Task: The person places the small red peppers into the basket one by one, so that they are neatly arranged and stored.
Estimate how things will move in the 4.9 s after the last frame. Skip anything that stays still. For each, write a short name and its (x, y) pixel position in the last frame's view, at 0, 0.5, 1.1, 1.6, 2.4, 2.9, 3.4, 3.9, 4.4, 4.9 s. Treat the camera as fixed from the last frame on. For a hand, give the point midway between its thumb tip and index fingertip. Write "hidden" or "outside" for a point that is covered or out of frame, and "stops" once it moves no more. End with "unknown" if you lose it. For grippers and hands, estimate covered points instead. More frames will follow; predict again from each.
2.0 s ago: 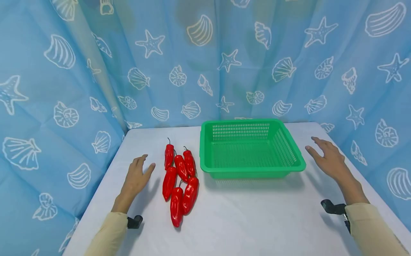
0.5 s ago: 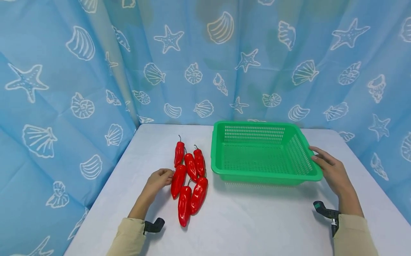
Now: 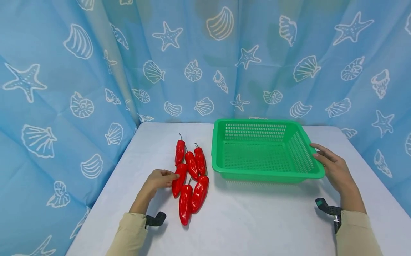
small red pepper: (179, 179) (178, 181) (180, 172) (185, 163) (197, 157) (207, 151) (216, 148) (225, 143) (235, 143) (247, 139)
left hand: (180, 174) (179, 175) (181, 166) (185, 158) (196, 151) (205, 147) (214, 143) (223, 139) (233, 139) (244, 135)

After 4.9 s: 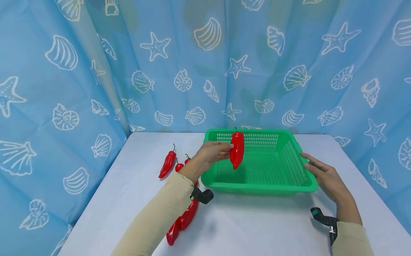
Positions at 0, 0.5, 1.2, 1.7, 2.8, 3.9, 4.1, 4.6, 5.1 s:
small red pepper: (237, 149) (249, 149) (264, 153) (268, 157) (271, 174) (279, 174) stops
left hand: (234, 145) (247, 145) (261, 149) (265, 152) (271, 162) (275, 167) (275, 165) (272, 161) (261, 157)

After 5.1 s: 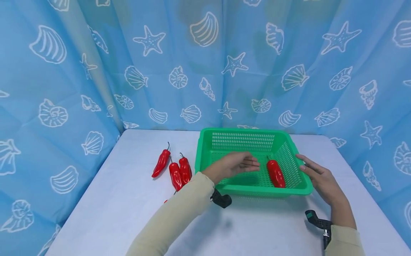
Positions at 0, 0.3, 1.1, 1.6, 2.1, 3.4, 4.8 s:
small red pepper: (165, 219) (165, 219) (165, 219) (165, 219) (165, 219) (161, 223) (158, 206)
left hand: (257, 158) (250, 156) (216, 155) (187, 159) (169, 179) (169, 209) (165, 191)

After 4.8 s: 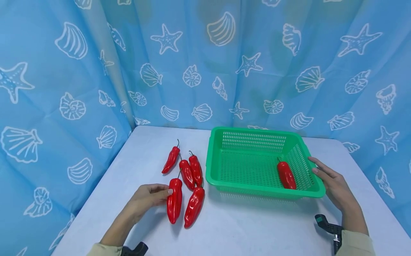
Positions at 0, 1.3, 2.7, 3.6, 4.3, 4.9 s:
small red pepper: (174, 201) (193, 173) (229, 156) (248, 150) (262, 153) (265, 158)
left hand: (177, 188) (193, 163) (227, 147) (247, 142) (260, 145) (264, 150)

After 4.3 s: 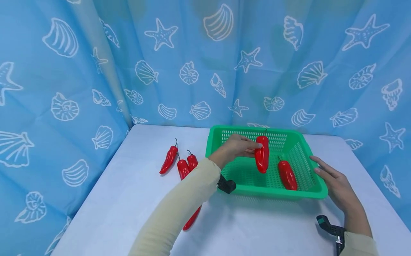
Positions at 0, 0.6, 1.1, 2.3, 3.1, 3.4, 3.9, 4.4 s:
small red pepper: (262, 154) (264, 158) (268, 162) (272, 174) stops
left hand: (260, 145) (264, 149) (266, 153) (269, 164) (272, 160) (268, 158) (257, 155) (242, 151)

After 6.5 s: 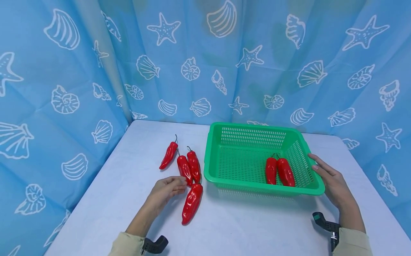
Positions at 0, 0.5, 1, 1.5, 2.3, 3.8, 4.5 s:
small red pepper: (192, 203) (192, 203) (193, 209) (194, 209) (192, 193) (217, 160) (230, 158)
left hand: (189, 177) (193, 186) (196, 192) (196, 193) (191, 176) (210, 148) (226, 147)

